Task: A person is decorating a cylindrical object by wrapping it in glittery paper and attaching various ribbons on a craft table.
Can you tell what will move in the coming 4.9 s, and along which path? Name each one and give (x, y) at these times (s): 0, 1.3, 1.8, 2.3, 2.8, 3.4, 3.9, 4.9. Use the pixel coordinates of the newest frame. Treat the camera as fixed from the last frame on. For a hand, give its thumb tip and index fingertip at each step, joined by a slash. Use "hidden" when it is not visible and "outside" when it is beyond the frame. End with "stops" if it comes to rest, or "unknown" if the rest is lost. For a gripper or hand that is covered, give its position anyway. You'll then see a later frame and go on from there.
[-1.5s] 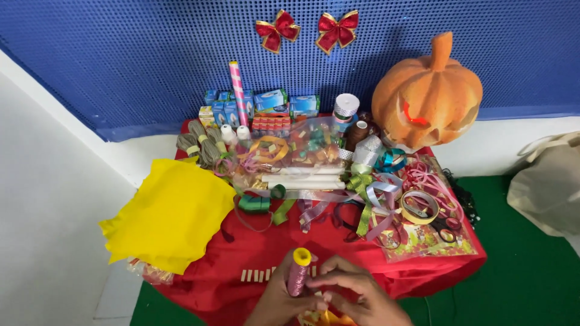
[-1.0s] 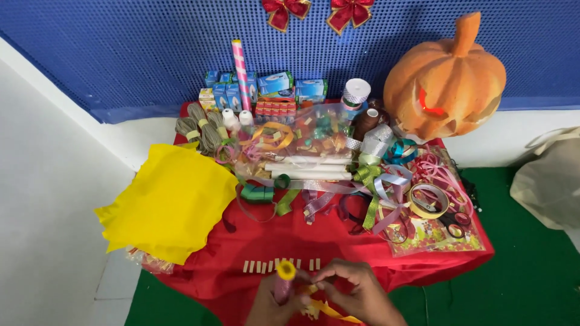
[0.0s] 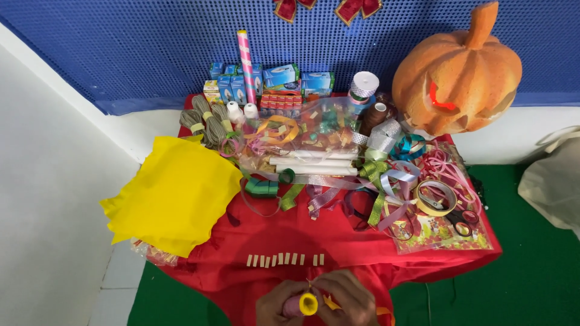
pink glitter-wrapped tube with yellow end: (296, 306) (260, 311) (209, 323) (279, 292) (278, 283) (301, 284) (302, 284) (280, 294)
orange satin ribbon length: (332, 303) (317, 300) (307, 317) (372, 314) (332, 302) stops
left hand: (306, 307)/(310, 288) (296, 309)/(293, 306) (281, 293)/(281, 289) (308, 290)/(307, 291) (280, 274)/(285, 248) (307, 290)/(308, 281) (311, 289)/(307, 272) (322, 282)/(307, 284)
right hand: (310, 291)/(315, 285) (332, 293)/(330, 290) (326, 293)/(319, 288) (307, 288)/(309, 286) (351, 292)/(351, 288) (324, 280)/(322, 267) (326, 278)/(326, 271) (327, 277)/(329, 277)

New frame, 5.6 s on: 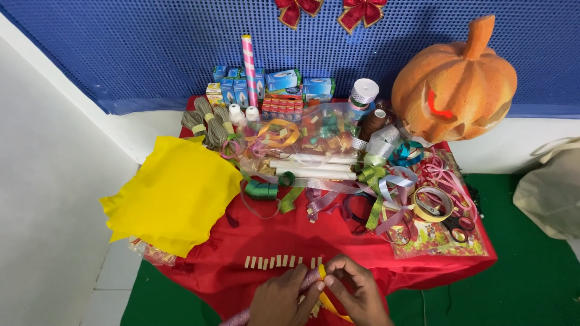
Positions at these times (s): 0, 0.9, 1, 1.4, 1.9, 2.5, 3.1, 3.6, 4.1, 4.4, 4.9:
pink glitter-wrapped tube with yellow end: (276, 296) (275, 297) (275, 297) (275, 297) (291, 288) (288, 291) (294, 292) (294, 292) (290, 291) (288, 292) (280, 296)
left hand: (321, 283)/(305, 283) (320, 282)/(302, 283) (320, 282)/(303, 283) (319, 283)/(302, 283) (303, 263)/(310, 277) (290, 253)/(305, 281) (303, 259)/(313, 281) (305, 261)/(314, 282) (312, 268)/(310, 285) (314, 269)/(303, 287) (316, 271)/(305, 284)
right hand: (325, 274)/(327, 277) (324, 273)/(324, 277) (324, 273)/(324, 277) (323, 276)/(324, 278) (329, 274)/(325, 258) (336, 268)/(331, 270) (318, 268)/(316, 257) (315, 269)/(314, 258) (315, 272)/(315, 264) (315, 273)/(316, 268) (318, 269)/(318, 271)

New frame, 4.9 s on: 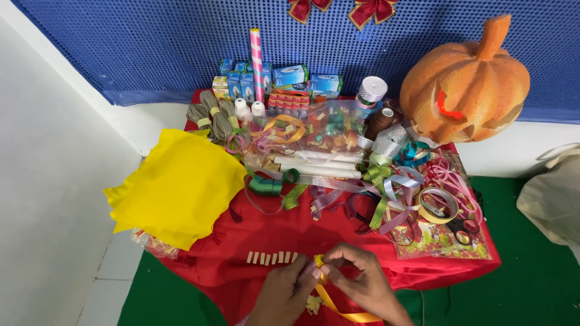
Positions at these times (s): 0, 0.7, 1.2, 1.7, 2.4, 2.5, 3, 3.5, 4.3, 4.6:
pink glitter-wrapped tube with yellow end: (283, 292) (277, 292) (276, 291) (275, 293) (276, 293) (276, 294) (275, 293) (273, 291) (244, 298) (243, 299)
orange satin ribbon length: (330, 303) (330, 304) (326, 298) (325, 297) (326, 297) (325, 297) (324, 296) (324, 296) (321, 295) (367, 320)
left hand: (319, 269)/(308, 282) (321, 275)/(303, 284) (319, 273)/(303, 278) (319, 275)/(308, 272) (319, 274)/(307, 277) (319, 275)/(308, 277) (318, 276)/(308, 269) (317, 273)/(306, 272) (287, 277)/(278, 270) (290, 279)/(281, 273)

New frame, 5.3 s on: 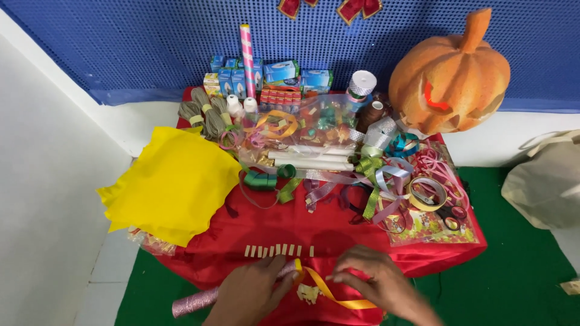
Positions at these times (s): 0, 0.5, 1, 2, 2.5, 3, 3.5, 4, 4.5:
pink glitter-wrapped tube with yellow end: (238, 288) (244, 280) (249, 280) (259, 275) (264, 270) (270, 267) (271, 267) (273, 264) (275, 268)
orange satin ribbon length: (333, 297) (338, 301) (339, 302) (343, 303) (330, 291) (329, 288) (328, 287) (321, 280) (325, 285)
small cream tape strip: (329, 277) hidden hidden hidden (322, 260) (325, 253) hidden hidden hidden
left hand: (295, 276)/(282, 272) (308, 279)/(296, 272) (311, 282)/(299, 276) (324, 286)/(303, 281) (320, 268)/(305, 261) (323, 263)/(314, 251) (321, 258)/(311, 249) (321, 255)/(310, 244) (323, 259)/(311, 251)
right hand: (335, 279)/(334, 277) (316, 282)/(319, 276) (316, 279)/(320, 279) (318, 278)/(333, 278) (330, 262)/(326, 259) (326, 256)/(325, 256) (324, 250)/(326, 253) (323, 241)/(324, 248) (329, 252)/(327, 253)

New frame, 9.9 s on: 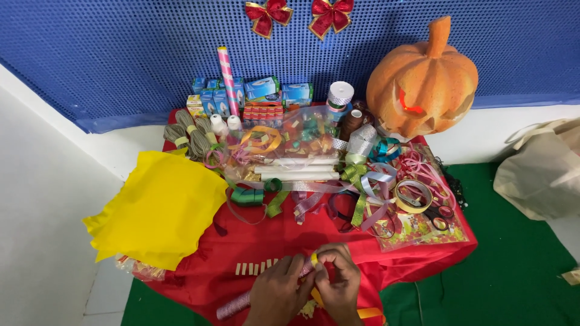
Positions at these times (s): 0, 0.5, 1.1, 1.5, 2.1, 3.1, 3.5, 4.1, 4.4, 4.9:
pink glitter-wrapped tube with yellow end: (270, 285) (270, 285) (269, 285) (270, 283) (275, 286) (293, 294) stops
orange satin ribbon length: (316, 297) (315, 296) (314, 295) (314, 294) (321, 299) (326, 298) (319, 282) (321, 276) (312, 274) (303, 272)
left hand: (314, 271)/(302, 266) (317, 272)/(302, 264) (316, 270)/(302, 267) (315, 270)/(302, 262) (308, 265)/(293, 274) (304, 263)/(312, 289) (297, 262)/(298, 291) (304, 276)/(306, 262) (286, 270)/(298, 257) (287, 274)/(295, 253)
right hand: (319, 266)/(316, 266) (320, 268)/(318, 266) (319, 268)/(317, 266) (314, 259)/(318, 267) (314, 271)/(314, 260) (309, 275)/(303, 265) (302, 281)/(302, 260) (302, 276)/(305, 255) (299, 275)/(301, 257) (295, 274)/(303, 258)

